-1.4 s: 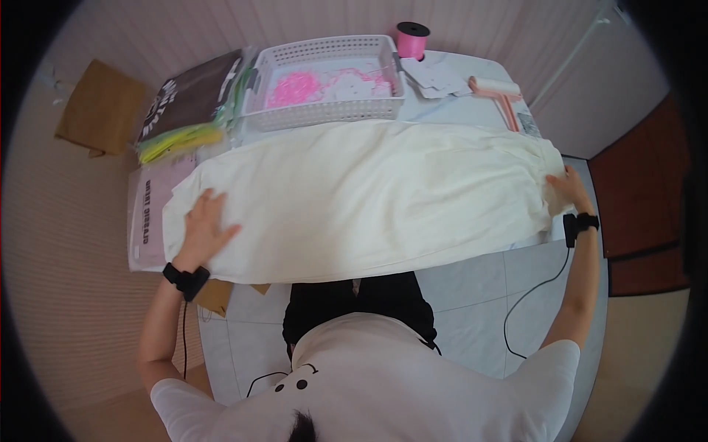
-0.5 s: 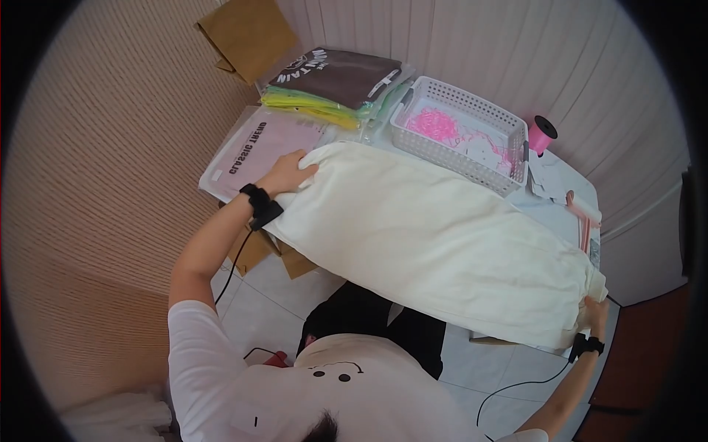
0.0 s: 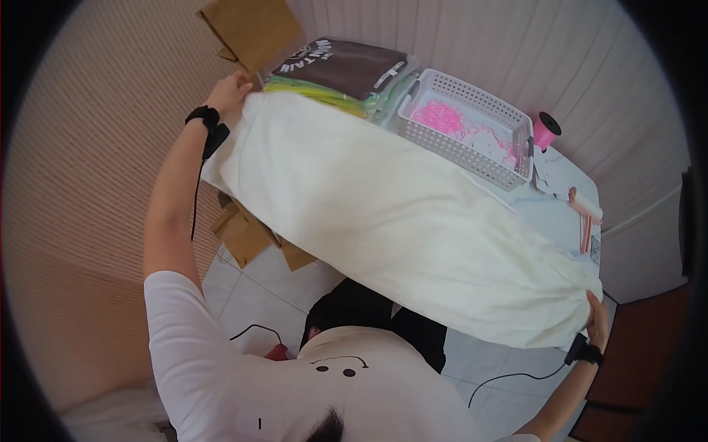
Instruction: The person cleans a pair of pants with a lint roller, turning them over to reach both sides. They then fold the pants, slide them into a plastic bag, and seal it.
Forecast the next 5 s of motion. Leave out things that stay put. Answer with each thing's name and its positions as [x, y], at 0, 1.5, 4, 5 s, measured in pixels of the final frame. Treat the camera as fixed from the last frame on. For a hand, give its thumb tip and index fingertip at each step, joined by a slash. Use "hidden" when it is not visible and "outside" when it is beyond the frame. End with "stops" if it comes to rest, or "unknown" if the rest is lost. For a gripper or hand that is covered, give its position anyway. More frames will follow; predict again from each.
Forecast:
cream-white pants: [398, 221] [544, 254] hidden [417, 209]
left hand: [253, 87]/[248, 83] [620, 176]/[621, 171] unknown
right hand: [591, 292]/[587, 291] [608, 293]/[607, 283] unknown

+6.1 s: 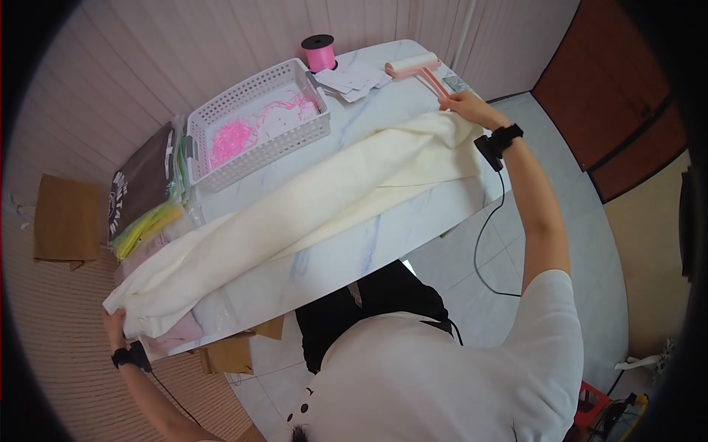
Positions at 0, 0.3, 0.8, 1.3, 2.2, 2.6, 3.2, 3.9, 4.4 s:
cream-white pants: [304, 208] [299, 211] [279, 213] [311, 207] [247, 248] [281, 241] [265, 231] [246, 267] hidden
left hand: [119, 311]/[111, 302] [123, 293]/[109, 278] [408, 137]/[372, 86] [261, 76]/[279, 72] unknown
right hand: [442, 100]/[445, 110] [446, 123]/[451, 117] [383, 70]/[368, 66] [390, 215]/[383, 168] [472, 229]/[469, 239] [455, 167]/[455, 153] [410, 136]/[407, 129] [325, 291]/[312, 286] unknown

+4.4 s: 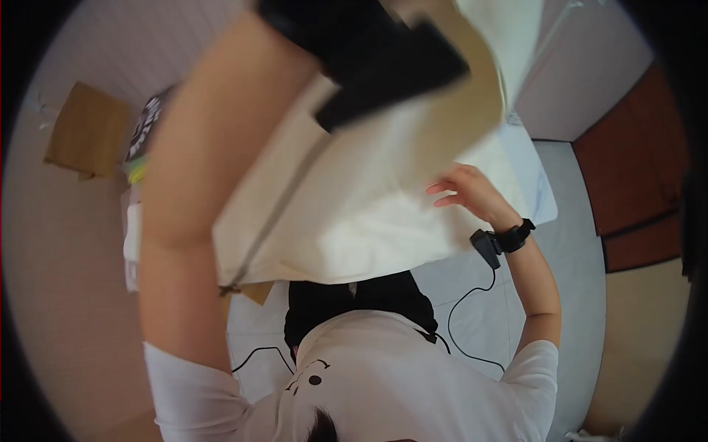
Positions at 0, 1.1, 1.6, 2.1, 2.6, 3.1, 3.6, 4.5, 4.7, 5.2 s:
cream-white pants: hidden [378, 207] [347, 206] [323, 214] [269, 226] [233, 233] [228, 228] [239, 223] [232, 219] [231, 220]

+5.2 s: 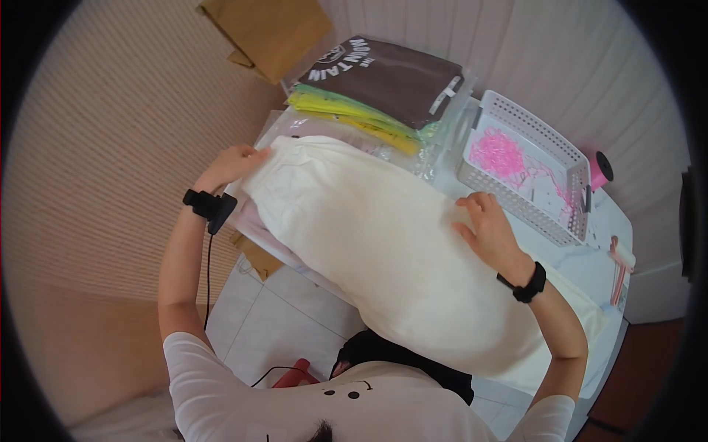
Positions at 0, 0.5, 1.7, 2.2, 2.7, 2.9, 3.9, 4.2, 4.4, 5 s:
cream-white pants: [415, 260] [412, 277] [404, 279] [444, 283] [461, 291] [464, 291] [489, 303] [494, 309] [488, 307] [466, 290]
left hand: [267, 158]/[254, 152] [270, 213]/[275, 197] [251, 157]/[259, 158] [253, 152]/[267, 154] [251, 158]/[262, 161] [252, 163]/[260, 167] [248, 162]/[257, 167] [251, 164]/[258, 170] [246, 164]/[254, 169] [276, 152]/[263, 135]
right hand: [456, 227]/[459, 205] [331, 179]/[327, 145] [376, 307]/[370, 268] [421, 346]/[424, 310] [564, 303]/[571, 293] [566, 298]/[572, 293] [602, 328]/[598, 332] [608, 328]/[602, 332] [602, 337]/[598, 343] [590, 356]/[587, 349]

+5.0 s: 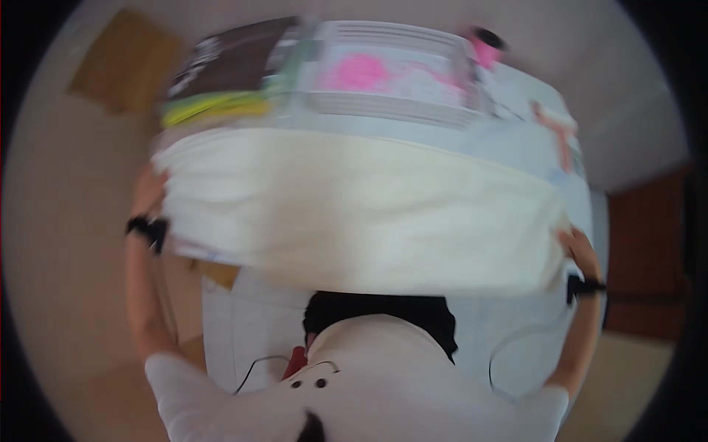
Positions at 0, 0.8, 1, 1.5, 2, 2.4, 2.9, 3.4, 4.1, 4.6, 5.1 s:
cream-white pants: [360, 212] [315, 216] [323, 213] [393, 210] [396, 211] [387, 209] [364, 213] [322, 215] [344, 209] [377, 232] [407, 223]
left hand: [165, 172]/[152, 163] [145, 168]/[145, 174] [145, 167]/[145, 169] [158, 166]/[161, 167] [148, 172]/[146, 178] [146, 171]/[147, 177] [158, 174]/[156, 187] [155, 191]/[153, 199] [152, 182]/[150, 186] [280, 189]/[278, 133] [281, 207]/[268, 169]
right hand: [561, 232]/[555, 226] [562, 227]/[557, 224] [561, 228]/[555, 222] [563, 225]/[561, 228] [559, 203]/[558, 204] [558, 195]/[557, 197] [506, 178]/[508, 160] [484, 178]/[482, 167] [368, 293]/[364, 274] [382, 235]/[375, 215] [403, 230]/[411, 202]

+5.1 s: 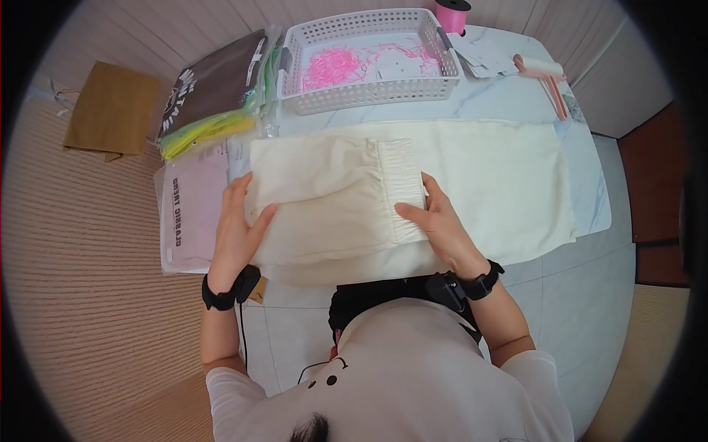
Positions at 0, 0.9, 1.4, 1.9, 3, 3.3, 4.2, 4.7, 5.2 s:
cream-white pants: [398, 199] [440, 193] [534, 196] [532, 197] [530, 209] [522, 218] [532, 212] [532, 204] [521, 201]
left hand: [272, 206]/[253, 174] [337, 162]/[337, 141] [596, 276]/[606, 232] [510, 289]/[521, 270] [526, 138]/[513, 128] [564, 155]/[561, 137] [567, 131]/[563, 124] [485, 125]/[452, 127] [457, 120]/[439, 128]
right hand: [395, 207]/[401, 178] [414, 244]/[420, 201] [593, 203]/[572, 203] [582, 195]/[576, 186] [583, 226]/[586, 210] [583, 250]/[592, 239] [573, 266]/[580, 256] [582, 242]/[593, 233] [478, 272]/[477, 254]

